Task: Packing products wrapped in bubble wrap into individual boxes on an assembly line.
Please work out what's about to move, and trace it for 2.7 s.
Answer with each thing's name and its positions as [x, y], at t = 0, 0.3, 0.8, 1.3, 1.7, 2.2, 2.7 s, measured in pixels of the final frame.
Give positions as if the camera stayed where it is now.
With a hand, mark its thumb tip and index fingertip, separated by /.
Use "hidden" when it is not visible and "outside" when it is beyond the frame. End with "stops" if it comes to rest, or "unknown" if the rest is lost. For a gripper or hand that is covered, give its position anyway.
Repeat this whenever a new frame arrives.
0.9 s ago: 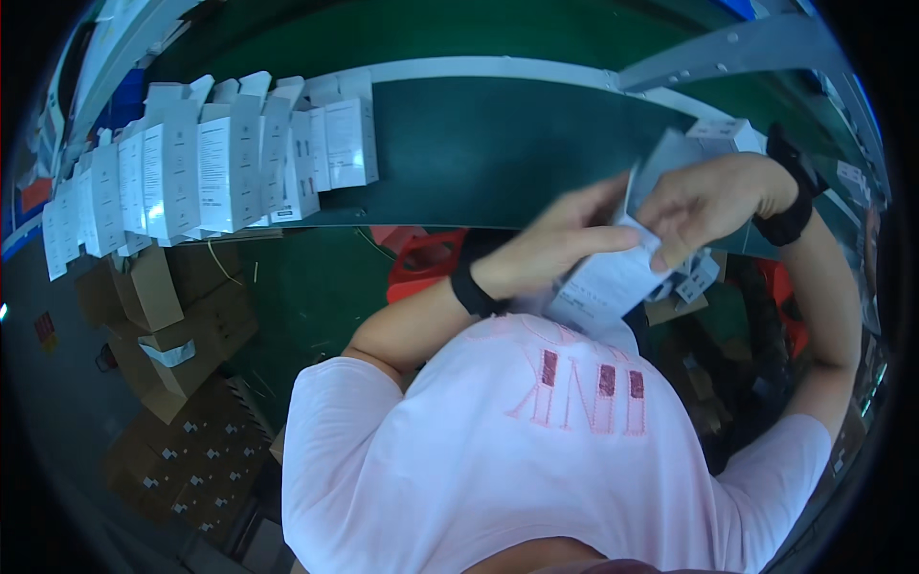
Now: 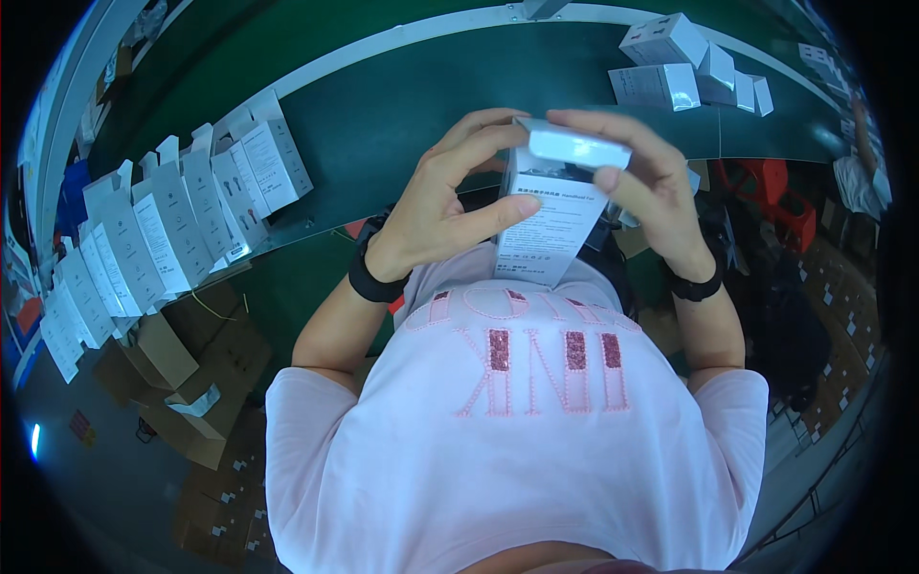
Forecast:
white product box: [554, 205] [550, 206] [540, 205] [525, 198] [603, 85] [587, 79] [731, 151]
white product box: [656, 86] [656, 86] [656, 86] [656, 86] [656, 86] [664, 103] [778, 146]
left hand: [530, 211]/[535, 140] [519, 231]/[517, 143] [521, 224]/[506, 124] [504, 191]/[510, 132] [582, 113]/[595, 51] [580, 109]/[573, 48] [709, 163]/[733, 126]
right hand: [600, 176]/[567, 120] [606, 178]/[562, 130] [589, 181]/[547, 146] [551, 214]/[557, 132] [672, 169]/[730, 148] [646, 123]/[675, 100] [761, 150]/[785, 151]

